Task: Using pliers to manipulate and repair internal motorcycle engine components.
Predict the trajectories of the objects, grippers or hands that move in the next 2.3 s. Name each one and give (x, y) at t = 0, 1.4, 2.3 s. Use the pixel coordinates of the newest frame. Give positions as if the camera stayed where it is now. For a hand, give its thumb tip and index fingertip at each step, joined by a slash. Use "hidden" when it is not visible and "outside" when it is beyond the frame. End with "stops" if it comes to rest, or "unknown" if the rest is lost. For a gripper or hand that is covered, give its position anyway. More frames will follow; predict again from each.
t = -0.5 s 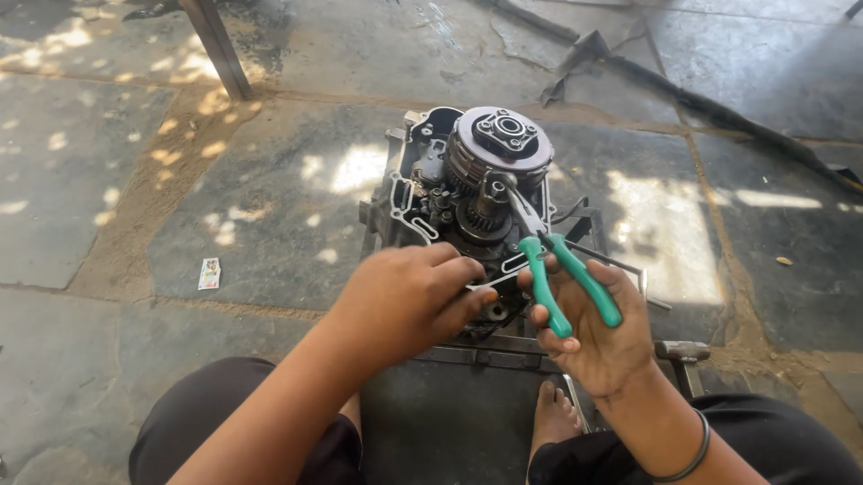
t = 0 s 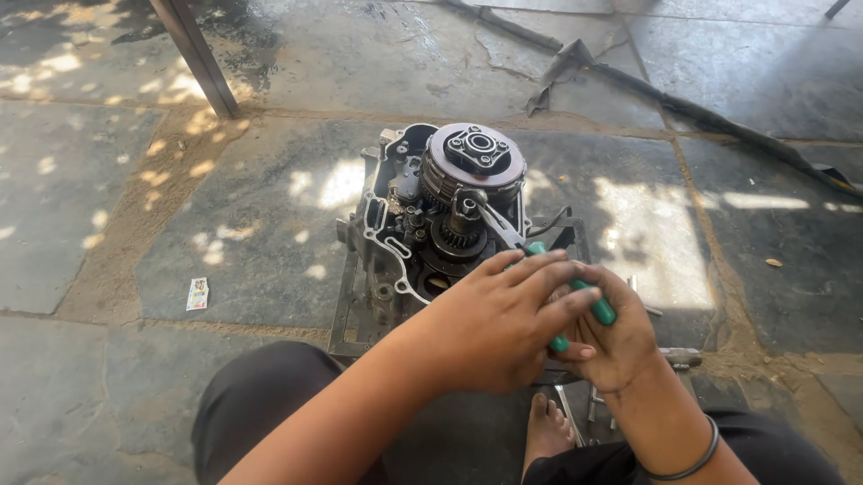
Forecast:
green-handled needle-nose pliers: (534, 259) (541, 292) (526, 302)
left hand: (552, 340)/(592, 279) (593, 311)/(628, 283) (576, 416)/(577, 397)
right hand: (589, 265)/(550, 274) (560, 361)/(600, 330) (613, 331)/(565, 329)

